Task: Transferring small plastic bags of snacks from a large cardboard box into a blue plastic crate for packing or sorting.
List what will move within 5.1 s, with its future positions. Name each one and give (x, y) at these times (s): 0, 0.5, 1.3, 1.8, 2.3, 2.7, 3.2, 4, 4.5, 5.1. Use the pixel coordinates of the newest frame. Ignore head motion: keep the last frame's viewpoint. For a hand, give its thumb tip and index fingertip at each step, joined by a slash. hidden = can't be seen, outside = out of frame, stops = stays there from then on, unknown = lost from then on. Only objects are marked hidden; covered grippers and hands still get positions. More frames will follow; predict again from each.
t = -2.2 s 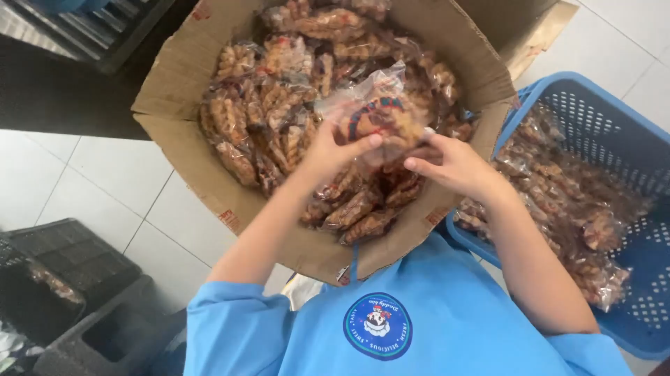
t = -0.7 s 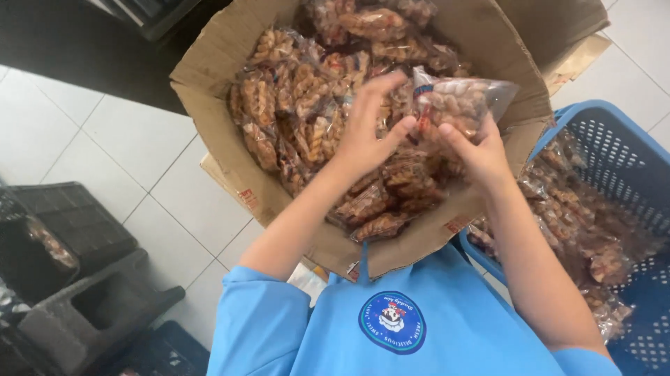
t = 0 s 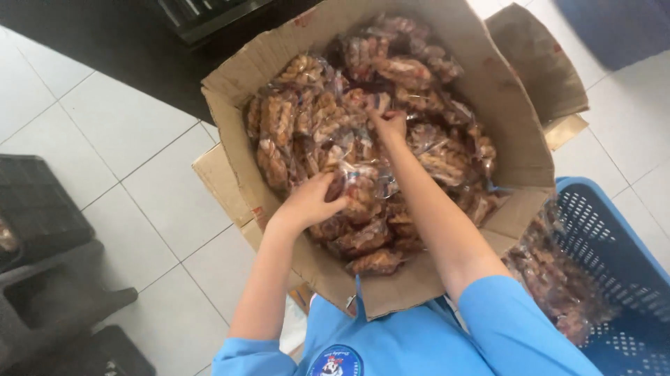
clear printed bag of twisted snacks: (356, 190) (391, 127) (388, 172) (368, 128) (284, 115) (280, 121) (284, 112) (295, 111) (280, 114) (291, 115)
clear bag of golden twisted snacks: hidden hidden hidden hidden hidden hidden (370, 129) (416, 160) (309, 198) (309, 198)
left hand: (349, 203)/(337, 179) (388, 153)/(365, 117) (354, 121)/(352, 109) (367, 148)/(370, 127) (269, 123)/(271, 106) (264, 118)/(270, 120) (267, 114)/(273, 113) (277, 119)/(286, 102) (261, 119)/(269, 111) (271, 118)/(280, 113)
right hand: (368, 111)/(386, 116) (396, 138)/(404, 120) (394, 176)/(387, 161) (374, 140)/(371, 117) (370, 152)/(374, 154) (378, 128)/(384, 131) (351, 124)/(383, 126) (433, 107)/(457, 113) (388, 144)/(394, 136) (430, 165)/(437, 141)

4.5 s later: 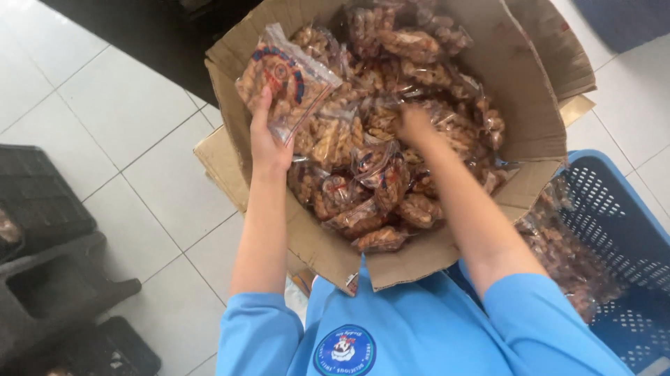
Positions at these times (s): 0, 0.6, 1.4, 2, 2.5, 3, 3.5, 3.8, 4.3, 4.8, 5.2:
clear printed bag of twisted snacks: (285, 81) (296, 80) (367, 138) (294, 78) (320, 98) (368, 58) (420, 87) (415, 116) (331, 99) (335, 106) (357, 104)
clear zip bag of twisted snacks: hidden hidden (454, 82) (447, 76) (426, 61) (434, 51) (432, 68) (419, 85) (307, 93) (311, 104) (331, 104)
clear zip bag of twisted snacks: hidden hidden hidden hidden hidden hidden hidden hidden (427, 122) (425, 124) (425, 140)
left hand: (265, 85)/(273, 80) (276, 83)/(285, 78) (366, 150)/(362, 125) (278, 91)/(282, 70) (318, 90)/(293, 87) (382, 73)/(366, 45) (409, 87)/(411, 57) (426, 108)/(358, 62) (302, 100)/(319, 86) (300, 90)/(315, 105) (318, 89)/(333, 105)
right hand: (393, 121)/(399, 113) (438, 139)/(444, 114) (389, 134)/(396, 120) (432, 96)/(440, 60) (449, 77)/(443, 61) (428, 66)/(444, 44) (415, 101)/(447, 57) (439, 107)/(430, 58) (430, 134)/(428, 99) (441, 115)/(438, 107) (403, 133)/(415, 109)

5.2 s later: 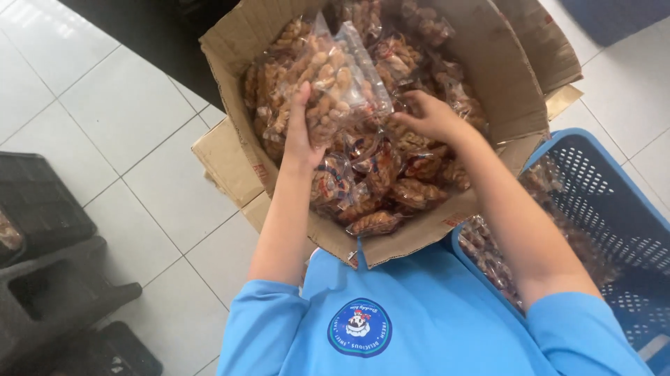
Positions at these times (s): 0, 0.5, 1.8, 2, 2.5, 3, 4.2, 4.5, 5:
clear printed bag of twisted snacks: (343, 84) (318, 79) (376, 123) (388, 119) (410, 124) (509, 163) (632, 354) (610, 344) (593, 340)
clear zip bag of twisted snacks: (319, 84) (298, 85) (373, 140) (385, 134) (409, 144) (514, 193) outside (642, 364) (626, 357)
clear zip bag of twisted snacks: (414, 127) (394, 115) (379, 106) (389, 104) (411, 110) (545, 132) (605, 334) (582, 329) (567, 322)
left hand: (306, 69)/(321, 86) (269, 65)/(295, 79) (394, 135)/(371, 104) (402, 138)/(375, 102) (423, 162)/(407, 127) (468, 216)/(493, 189) (500, 264)/(501, 262) (504, 261)/(503, 259) (532, 236)/(543, 229)
right hand: (392, 120)/(403, 99) (391, 109)/(389, 95) (454, 136)/(402, 91) (374, 142)/(415, 86) (431, 175)/(468, 88) (565, 236)/(622, 169) (662, 355)/(627, 331) (647, 363)/(611, 336) (636, 364)/(602, 338)

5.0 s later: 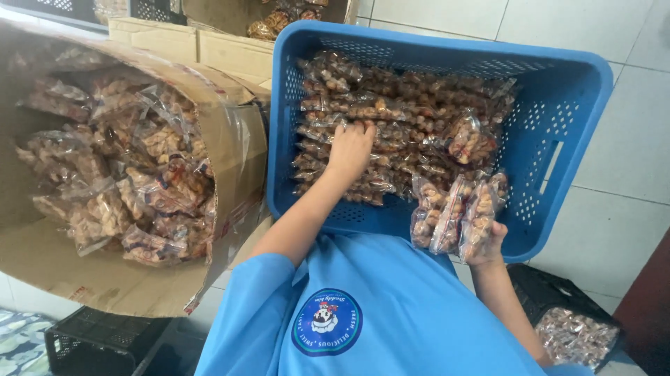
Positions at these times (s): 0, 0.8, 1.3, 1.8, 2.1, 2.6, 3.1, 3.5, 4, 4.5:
clear printed bag of twisted snacks: (452, 215) (426, 168) (408, 177) (389, 97) (386, 92) (377, 86) (365, 88) (363, 85) (375, 86) (375, 86)
clear zip bag of twisted snacks: (482, 217) (422, 180) (405, 187) (383, 115) (378, 108) (368, 100) (357, 101) (357, 100) (372, 103) (372, 103)
clear zip bag of twisted snacks: (427, 211) (430, 156) (412, 168) (405, 77) (398, 75) (382, 67) (364, 72) (362, 70) (376, 69) (376, 69)
left hand: (364, 143)/(370, 127) (404, 110)/(395, 112) (382, 161)/(395, 117) (413, 147)/(392, 114) (392, 129)/(381, 108) (401, 152)/(387, 116) (400, 141)/(385, 120) (396, 132)/(377, 123) (386, 129)/(379, 126) (387, 123)/(379, 123)
right hand: (502, 214)/(465, 206) (417, 179)/(458, 160) (401, 188)/(430, 170) (395, 121)/(392, 87) (392, 114)/(385, 85) (364, 112)/(370, 71) (357, 115)/(353, 79) (359, 118)/(355, 76) (383, 137)/(391, 117) (388, 126)/(383, 122)

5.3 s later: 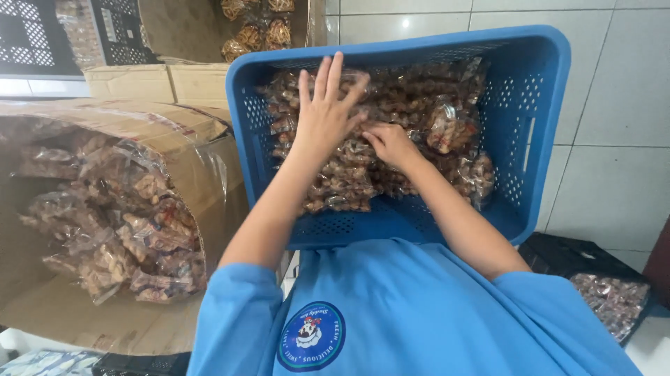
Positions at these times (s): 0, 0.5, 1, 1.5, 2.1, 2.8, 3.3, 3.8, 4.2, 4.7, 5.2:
snack bag with red-blue logo: (452, 125) (452, 125) (452, 125) (440, 131) (401, 192) (349, 203) (343, 237) (293, 275) (343, 255) (453, 240) (416, 213)
left hand: (368, 115)/(367, 73) (367, 112)/(377, 94) (358, 113)/(364, 95) (401, 158)/(393, 137) (396, 208)/(385, 182) (338, 209)/(331, 201) (315, 231)/(319, 218) (268, 242)/(273, 238) (345, 251)/(329, 239) (429, 234)/(414, 210) (369, 227)/(360, 178)
right hand: (365, 134)/(358, 126) (360, 133)/(369, 143) (368, 144)/(365, 124) (423, 151)/(443, 118) (397, 188)/(409, 165) (379, 216)/(382, 201) (352, 220)/(354, 210) (309, 251)/(317, 240) (351, 244)/(351, 221) (490, 190)/(461, 195) (410, 210)/(426, 185)

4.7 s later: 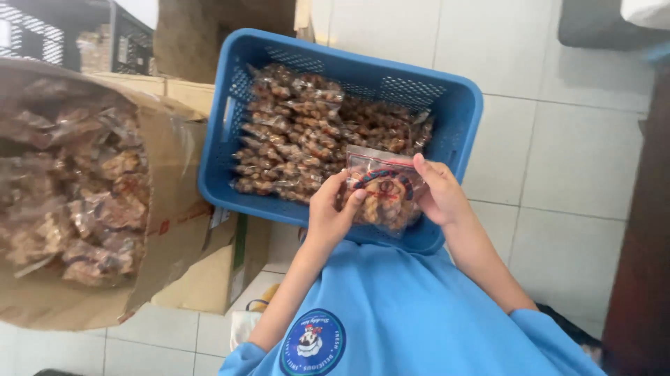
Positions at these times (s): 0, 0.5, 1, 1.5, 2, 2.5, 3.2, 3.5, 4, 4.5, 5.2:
snack bag with red-blue logo: (383, 190) (356, 173) (309, 142) (257, 182) (351, 188) (349, 201) hidden hidden hidden hidden hidden
snack bag with red-blue logo: (410, 202) (410, 202) (410, 202) (410, 202) (410, 202) (396, 207) (374, 185) (373, 184) (343, 186) (341, 203) (357, 210)
left hand: (366, 190)/(355, 172) (315, 178)/(314, 146) (314, 148)/(308, 130) (272, 179)/(261, 167) (350, 191)/(352, 170) (359, 209)/(353, 202) (363, 212)/(351, 179) (357, 182)/(354, 179) (344, 193)/(337, 177) (351, 216)/(340, 180) (341, 218)/(334, 199)
right hand: (416, 156)/(394, 163) (356, 183)/(373, 170) (416, 175)/(418, 173) (389, 197)/(418, 190) (373, 200)/(403, 186) (383, 202)/(404, 192) (368, 199)/(380, 178) (417, 169)/(392, 165) (403, 222)/(411, 200) (427, 185)/(372, 187) (352, 228)/(368, 195)

